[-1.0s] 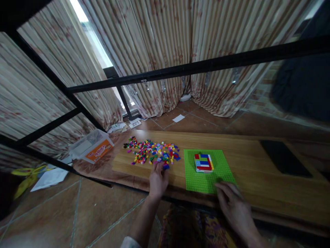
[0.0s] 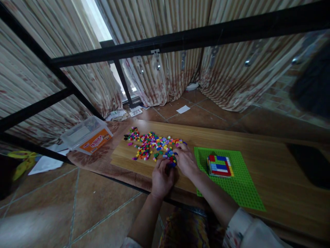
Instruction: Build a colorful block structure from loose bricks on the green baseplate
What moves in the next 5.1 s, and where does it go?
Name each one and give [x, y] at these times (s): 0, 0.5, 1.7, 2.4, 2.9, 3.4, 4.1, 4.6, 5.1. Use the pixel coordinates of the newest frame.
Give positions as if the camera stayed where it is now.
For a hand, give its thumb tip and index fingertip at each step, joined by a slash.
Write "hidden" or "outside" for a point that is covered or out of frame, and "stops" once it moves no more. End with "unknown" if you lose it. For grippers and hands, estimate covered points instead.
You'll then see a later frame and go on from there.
blue square brick: hidden hidden [219, 156] [218, 155] [212, 157] stops
right hand: [177, 155]/[172, 153] [178, 158]/[173, 158] [226, 157]/[219, 152] [221, 157]/[215, 153] [212, 159]/[210, 157] [211, 159]/[211, 156] [210, 160]/[210, 157] stops

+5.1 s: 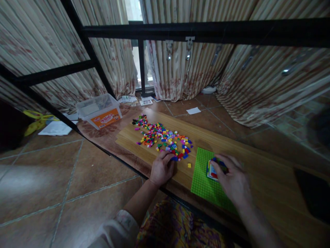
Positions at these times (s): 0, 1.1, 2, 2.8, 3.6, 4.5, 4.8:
blue square brick: [214, 161] [208, 165] [214, 160] [215, 160] [212, 158] stops
small yellow brick: [189, 165] [189, 165] [189, 165] [189, 165] [189, 165] [184, 160] [206, 173]
right hand: [212, 163]/[211, 157] [209, 166]/[205, 162] [216, 164]/[213, 154] [217, 163]/[211, 155] [203, 181]/[196, 174] [187, 166]/[181, 163] [210, 174]/[203, 168]

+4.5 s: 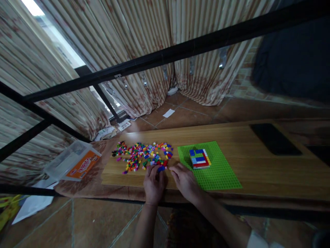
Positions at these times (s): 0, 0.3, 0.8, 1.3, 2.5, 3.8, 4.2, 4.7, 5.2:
small yellow brick: [169, 167] [186, 170] [196, 148] [192, 148] [193, 150] [190, 151] stops
small yellow brick: hidden hidden hidden hidden hidden hidden hidden [190, 174] [198, 175]
left hand: [161, 172]/[161, 166] [161, 172]/[161, 166] [161, 171]/[161, 166] [161, 171]/[161, 166] [161, 172]/[161, 166] [164, 158]/[166, 158] [163, 157]/[166, 156] [188, 175]/[191, 170] [187, 179]/[186, 168]
right hand: [174, 171]/[168, 171] [189, 169]/[183, 167] [198, 146]/[193, 150] [195, 150]/[189, 149] [192, 153]/[190, 151] [194, 166]/[200, 148] [193, 167]/[200, 149] [200, 174]/[193, 169] [201, 178]/[197, 176]

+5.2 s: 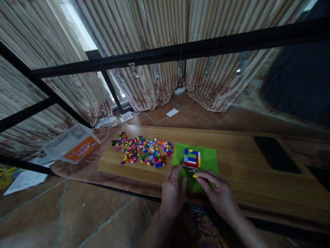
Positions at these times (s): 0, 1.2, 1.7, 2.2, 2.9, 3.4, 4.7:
small yellow brick: [195, 176] [192, 155] stops
left hand: [184, 179]/[184, 167] [184, 186]/[183, 176] [185, 186]/[183, 176] [185, 186]/[183, 176] [184, 187]/[183, 177] [150, 175]/[152, 169] [158, 167]/[159, 161]
right hand: [198, 180]/[194, 177] [193, 155]/[191, 154] [191, 154]/[192, 154] [191, 153]/[191, 153] [197, 154]/[198, 151] [219, 169]/[219, 168] [217, 172]/[217, 171]

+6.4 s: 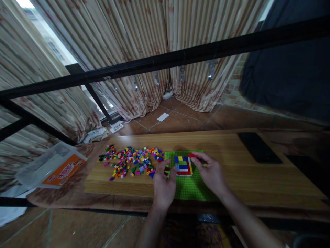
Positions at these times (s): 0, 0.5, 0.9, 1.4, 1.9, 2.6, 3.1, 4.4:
red brick: [192, 156] [185, 159] stops
left hand: [174, 167]/[171, 162] [178, 168]/[174, 158] [179, 170]/[175, 158] [179, 170]/[176, 159] [179, 169]/[176, 159] [150, 183]/[150, 175] [147, 179]/[150, 174] [177, 187]/[175, 189]
right hand: [193, 158]/[191, 154] [185, 161]/[186, 160] [187, 163]/[186, 156] [185, 160]/[182, 157] [185, 161]/[181, 159] [209, 168]/[206, 164] [214, 174]/[212, 170] [201, 187]/[196, 180]

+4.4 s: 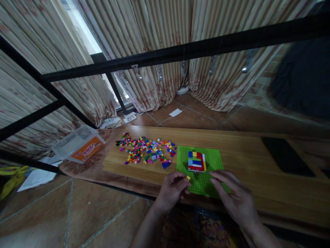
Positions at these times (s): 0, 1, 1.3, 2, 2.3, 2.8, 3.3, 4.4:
small yellow brick: [188, 178] [194, 158] [194, 158] [194, 154] [194, 158] stops
long blue brick: [166, 164] [166, 164] [166, 164] [166, 164] [166, 164] [166, 164] [166, 164] [203, 193]
left hand: [190, 179]/[187, 181] [185, 158]/[186, 158] [187, 156]/[188, 155] [190, 154]/[192, 152] [186, 153]/[186, 151] [165, 174]/[164, 169] [165, 171]/[166, 164] [201, 195]/[203, 191]
right hand: [215, 183]/[210, 176] [196, 157]/[195, 159] [196, 156]/[196, 158] [194, 157]/[192, 154] [212, 155]/[212, 152] [233, 180]/[232, 173] [214, 197]/[213, 181] [210, 195]/[202, 186]

